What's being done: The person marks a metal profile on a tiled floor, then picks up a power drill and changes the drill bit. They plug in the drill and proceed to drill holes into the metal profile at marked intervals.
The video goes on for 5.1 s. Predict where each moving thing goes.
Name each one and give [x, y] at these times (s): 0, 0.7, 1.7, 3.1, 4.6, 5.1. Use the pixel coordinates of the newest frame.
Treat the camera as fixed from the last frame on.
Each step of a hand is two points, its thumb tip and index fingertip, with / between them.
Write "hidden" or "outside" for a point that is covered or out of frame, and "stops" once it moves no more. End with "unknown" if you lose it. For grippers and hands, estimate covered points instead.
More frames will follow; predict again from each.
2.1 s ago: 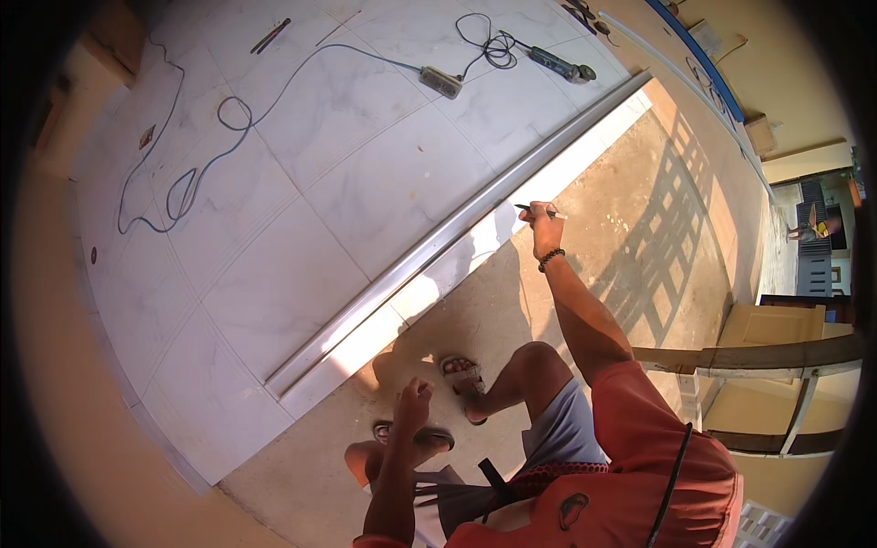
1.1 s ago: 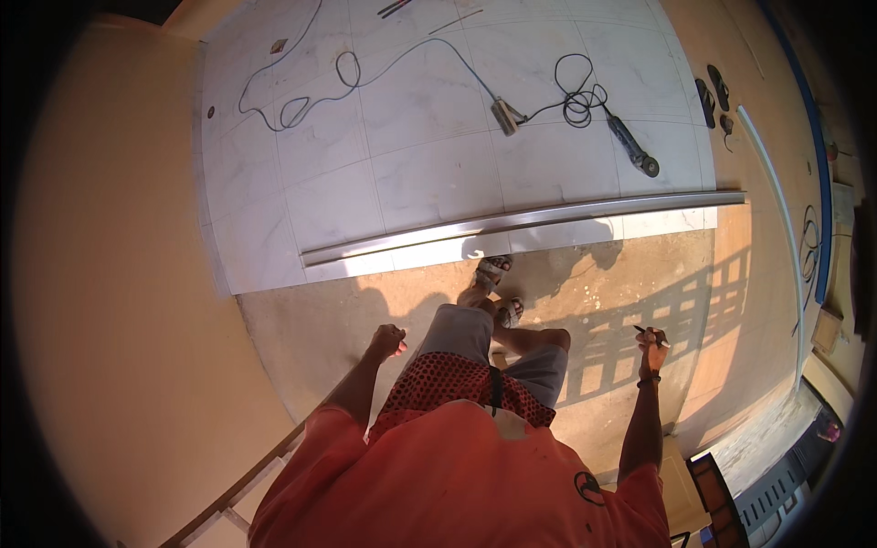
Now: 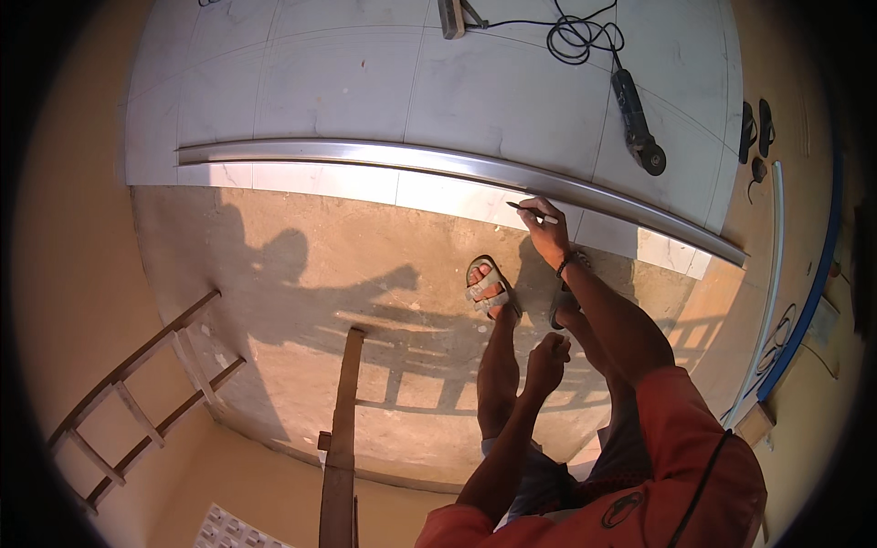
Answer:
long silver metal profile: [507, 174] [507, 174] [507, 174] [638, 212] [569, 186] [569, 186]
black marker pen: [532, 212] [679, 277] [729, 259] [732, 263] [657, 220] [655, 218]
left hand: [567, 342]/[564, 345] [574, 337]/[565, 341] [645, 305]/[644, 299] [646, 305]/[644, 302] [649, 326]/[649, 318] [651, 329]/[653, 322]
right hand: [523, 210]/[521, 208] [674, 276]/[674, 271] [727, 256]/[728, 254] [731, 261]/[731, 260] [651, 219]/[654, 216] [650, 218]/[653, 216]

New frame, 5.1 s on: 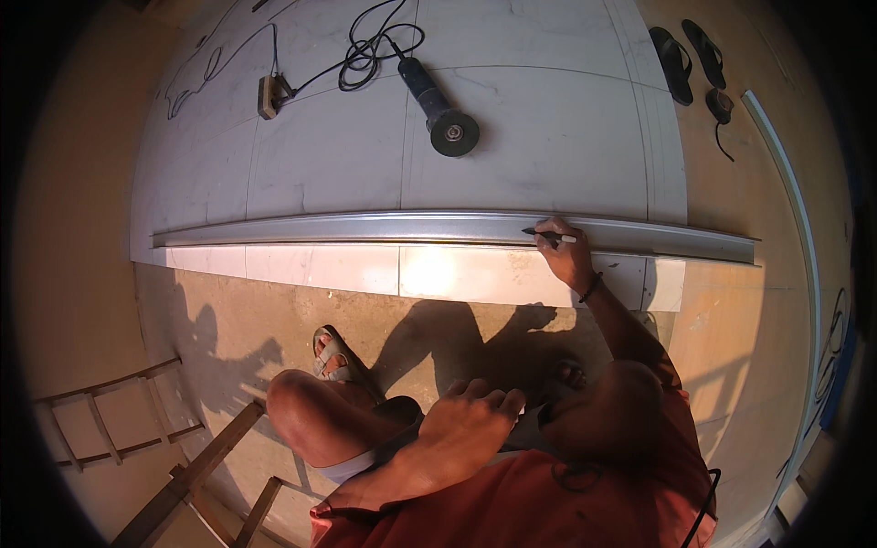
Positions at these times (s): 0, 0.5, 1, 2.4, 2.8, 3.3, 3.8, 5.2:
black marker pen: [548, 234] [548, 237] [519, 232] [506, 232] [493, 234] [494, 232] [503, 230] [332, 224]
left hand: [505, 419]/[511, 405] [501, 420]/[505, 409] [506, 418]/[504, 409] [473, 442]/[479, 429] [475, 448]/[483, 435] [471, 452]/[474, 437] [482, 446]/[489, 433] [327, 424]/[335, 409]
right hand: [539, 237]/[542, 232] [535, 239]/[539, 233] [510, 236]/[511, 229] [497, 236]/[499, 230] [488, 236]/[491, 229] [487, 235]/[492, 230] [492, 234]/[495, 226] [324, 229]/[325, 222]

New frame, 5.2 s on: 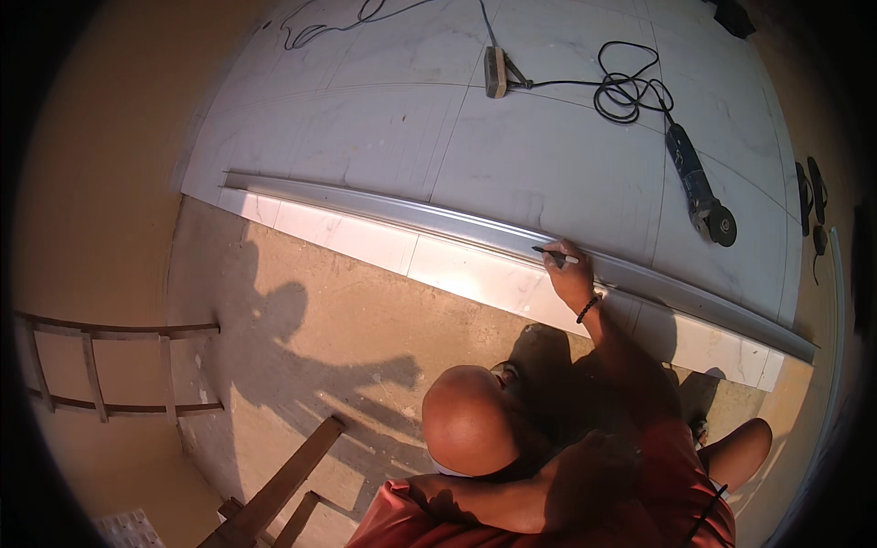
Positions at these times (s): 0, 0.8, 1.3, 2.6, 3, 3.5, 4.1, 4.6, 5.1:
black marker pen: [555, 253] [554, 255] [551, 256] [803, 367] hidden hidden hidden hidden hidden
left hand: [618, 484]/[624, 467] [617, 503]/[612, 477] [611, 504]/[607, 482] [617, 487]/[612, 480] outside unknown
right hand: [543, 256]/[545, 248] [543, 257]/[544, 252] [540, 257]/[543, 252] [769, 365]/[764, 361] unknown

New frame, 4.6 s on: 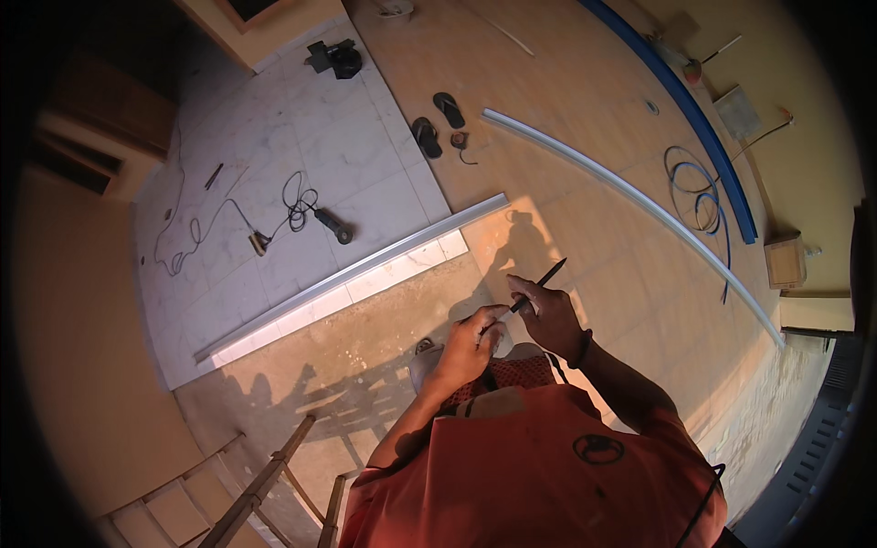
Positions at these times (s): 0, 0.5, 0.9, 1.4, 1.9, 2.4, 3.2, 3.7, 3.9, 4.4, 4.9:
long silver metal profile: [351, 271] [351, 271] [351, 271] [351, 271] [351, 271] [347, 290] [345, 352] [363, 345] [363, 341] [348, 343] [348, 343]
black marker pen: [539, 285] [505, 228] [465, 193] [456, 191] [407, 212] stops
left hand: [494, 328]/[501, 309] [485, 279]/[485, 266] [463, 239]/[460, 229] [427, 291]/[420, 291] [376, 286]/[375, 293] [364, 277]/[361, 286] [360, 358]/[360, 361] [340, 372]/[342, 372] [342, 371]/[342, 376] [417, 450]/[414, 450] [439, 335]/[438, 337]
right hand: [524, 307]/[514, 276] [503, 264]/[498, 253] [474, 230]/[473, 223] [457, 209]/[457, 208] [426, 213]/[424, 209] [481, 216]/[475, 214] [485, 290]/[474, 290] [435, 313]/[431, 311] [430, 316]/[427, 314] [535, 339]/[534, 339] [629, 323]/[625, 322]

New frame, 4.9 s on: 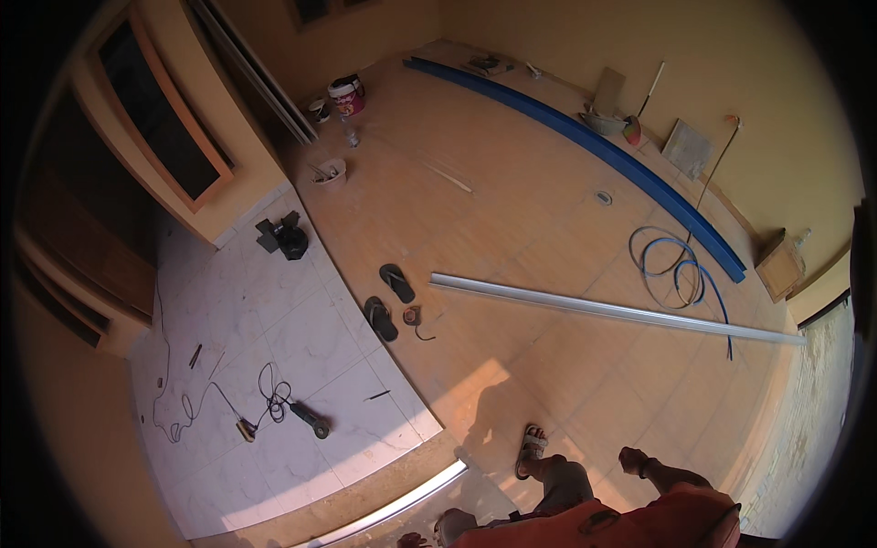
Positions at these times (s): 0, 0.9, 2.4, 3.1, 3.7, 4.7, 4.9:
left hand: [423, 523]/[424, 522] [436, 215]/[434, 218] [436, 69]/[435, 75] [398, 30]/[397, 33] [448, 17]/[449, 20] [460, 40]/[460, 44] [471, 43]/[473, 48]
right hand: [622, 463]/[619, 461] [627, 286]/[629, 288] [528, 70]/[526, 71] [497, 61]/[497, 62] [483, 43]/[481, 44] [475, 80]/[475, 85] [476, 74]/[476, 77]

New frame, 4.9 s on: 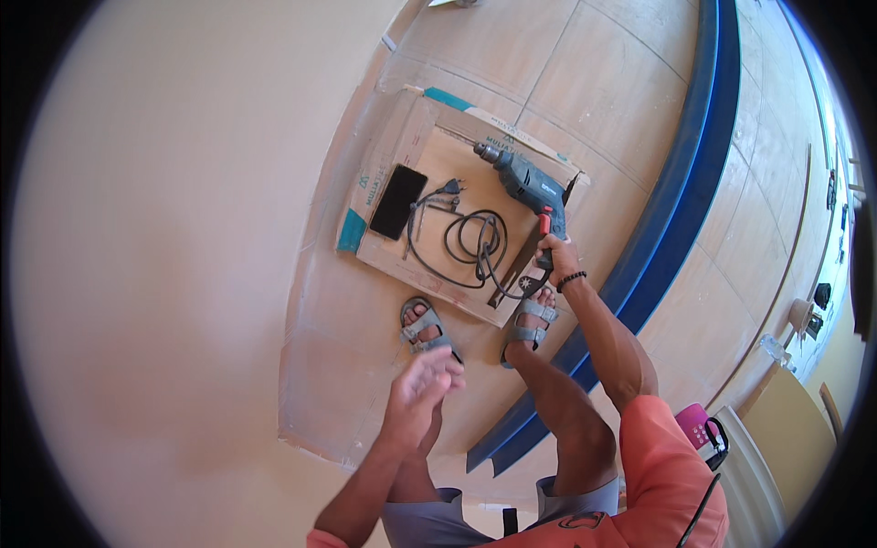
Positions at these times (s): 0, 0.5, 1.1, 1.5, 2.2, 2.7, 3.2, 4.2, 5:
blue corded power drill: [532, 186] [491, 252] [377, 455] [394, 461] [497, 439] [484, 419] [482, 416] [481, 415] [454, 410]
black drill cord end with plug and chuck key: [448, 193] [448, 193] [443, 184] [477, 192] [638, 271] [575, 316] [521, 327] [517, 394] [511, 368]
left hand: [451, 371]/[448, 344] [424, 155]/[438, 145] [310, 473]/[317, 446] [366, 468]/[379, 443] [479, 437]/[508, 410] [437, 410]/[487, 383] [438, 406]/[472, 383] [457, 373]/[495, 350] [477, 333]/[511, 317]
right hand: [541, 243]/[547, 237] [511, 311]/[508, 279] [443, 195]/[447, 195] [480, 202]/[481, 192] [630, 274]/[637, 267] [558, 325]/[542, 323] [519, 337]/[471, 303] [525, 406]/[513, 417] [503, 387]/[499, 347]

